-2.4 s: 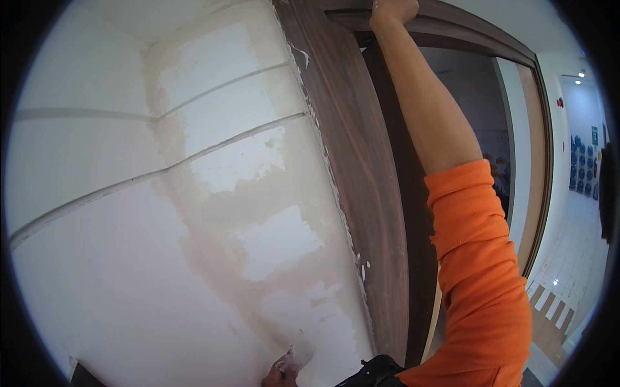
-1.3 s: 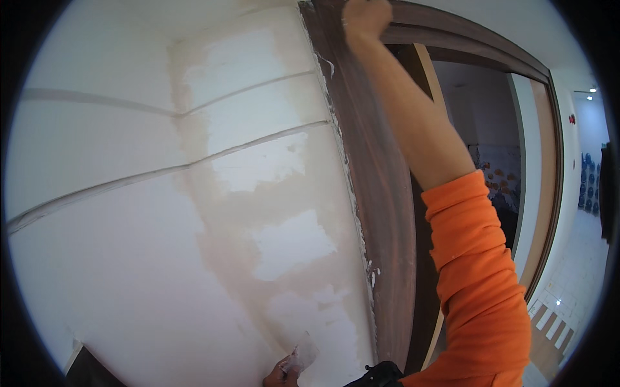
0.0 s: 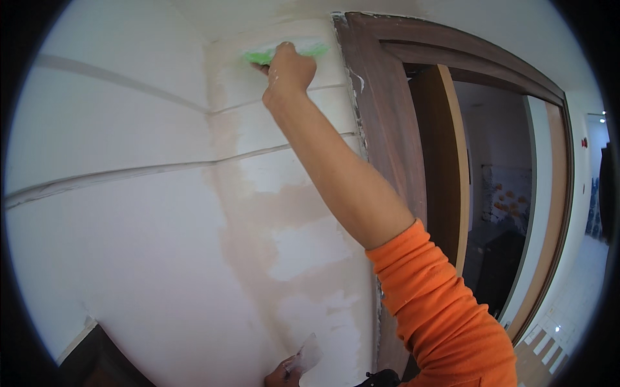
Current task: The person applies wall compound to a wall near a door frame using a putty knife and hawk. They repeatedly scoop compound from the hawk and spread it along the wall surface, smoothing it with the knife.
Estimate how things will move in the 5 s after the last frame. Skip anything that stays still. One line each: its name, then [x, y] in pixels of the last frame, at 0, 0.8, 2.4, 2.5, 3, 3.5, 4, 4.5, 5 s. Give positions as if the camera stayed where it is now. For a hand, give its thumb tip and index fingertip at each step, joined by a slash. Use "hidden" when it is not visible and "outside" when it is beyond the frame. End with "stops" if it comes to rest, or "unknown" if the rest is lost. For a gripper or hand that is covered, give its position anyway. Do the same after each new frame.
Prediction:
wide green plastic spreader: [286, 52] [278, 48] hidden hidden hidden [291, 60] [241, 111] [228, 118] hidden
small plaster-covered red scraper: [307, 355] [305, 357] [310, 353] [308, 354] [313, 354] [314, 355] [315, 356] [319, 357] [342, 377]
left hand: [297, 366]/[293, 357] [295, 367]/[293, 358] [298, 365]/[298, 356] [297, 366]/[296, 358] [301, 367]/[302, 358] [305, 369]/[302, 358] [306, 370]/[303, 360] [309, 368]/[308, 357] [328, 383]/[333, 379]
right hand: [281, 47]/[279, 49] [273, 39]/[274, 38] [298, 18]/[288, 9] [285, 25]/[280, 17] [276, 28]/[280, 25] [255, 35]/[258, 33] [271, 108]/[273, 107] [252, 116]/[251, 115] unknown

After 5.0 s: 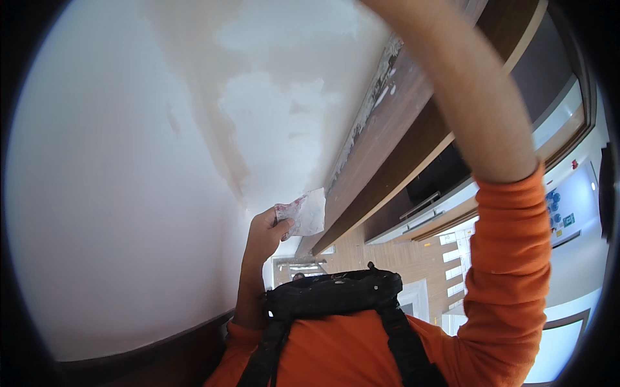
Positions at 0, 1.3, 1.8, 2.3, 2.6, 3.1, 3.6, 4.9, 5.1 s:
wide green plastic spreader: hidden [350, 40] [359, 61] [370, 29] [370, 56] [355, 138] [316, 106] [348, 208] [354, 204]
small plaster-covered red scraper: [302, 214] [301, 212] [306, 209] [310, 207] [314, 207] [311, 205] [307, 202] [349, 200] [353, 196]
left hand: [288, 223]/[291, 216] [290, 210]/[292, 202] [294, 205]/[294, 191] [299, 203]/[300, 188] [303, 203]/[304, 189] [300, 204]/[298, 193] [296, 205]/[295, 193] [350, 180]/[353, 171] [351, 127]/[346, 100]

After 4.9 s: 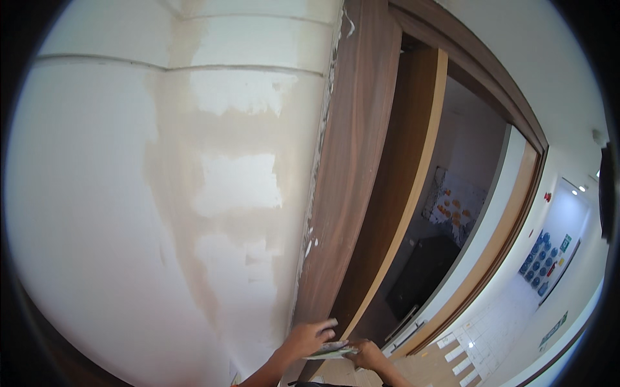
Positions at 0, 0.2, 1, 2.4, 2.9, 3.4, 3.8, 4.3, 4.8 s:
wide green plastic spreader: [331, 353] [338, 349] [341, 338] [364, 319] [352, 313] [316, 318] [317, 300] [313, 291] [440, 356]
small plaster-covered red scraper: [332, 345] [336, 341] [347, 327] [371, 306] [348, 311] [323, 315] [301, 317] [293, 309] outside
left hand: [330, 330]/[332, 320] [326, 281]/[319, 254] [350, 93]/[344, 58] [367, 72]/[368, 53] [350, 322]/[344, 307] [308, 319]/[308, 308] [311, 310]/[313, 306] [303, 303]/[305, 299] [447, 353]/[452, 340]
right hand: [345, 356]/[346, 346] [351, 352]/[352, 344] [357, 341]/[360, 335] [379, 324]/[380, 315] [366, 314]/[358, 302] [409, 332]/[415, 304] unknown

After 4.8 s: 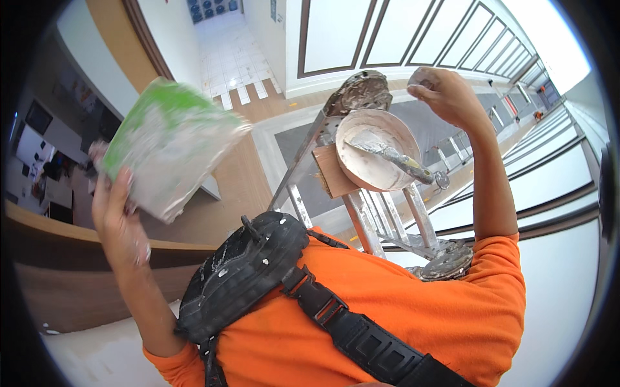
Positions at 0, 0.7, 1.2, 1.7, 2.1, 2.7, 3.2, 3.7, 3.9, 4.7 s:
wide green plastic spreader: [170, 147] [404, 112] [424, 142] [337, 191] stops
small plaster-covered red scraper: [170, 263] [394, 71] hidden hidden hidden hidden hidden hidden hidden hidden
left hand: [123, 173]/[123, 155] [382, 108]/[378, 88] [245, 191]/[245, 175] [264, 295]/[269, 299] [210, 288]/[213, 282] [202, 305]/[197, 298] [198, 306]/[194, 297] [198, 305]/[200, 299] [169, 308]/[164, 315] [146, 243]/[149, 232]
right hand: [413, 86]/[418, 88] [403, 110]/[398, 85] [432, 98]/[424, 80] [422, 57]/[422, 50] [334, 10]/[320, 4] [226, 52]/[214, 59] [212, 89]/[206, 96] [195, 140]/[200, 142] [202, 153]/[205, 154] [176, 273]/[169, 276]

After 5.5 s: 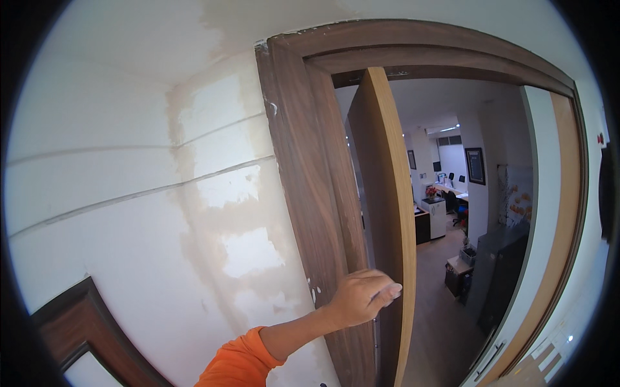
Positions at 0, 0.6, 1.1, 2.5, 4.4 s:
left hand: [397, 298]/[403, 284] outside unknown
right hand: [382, 384]/[384, 378] outside unknown

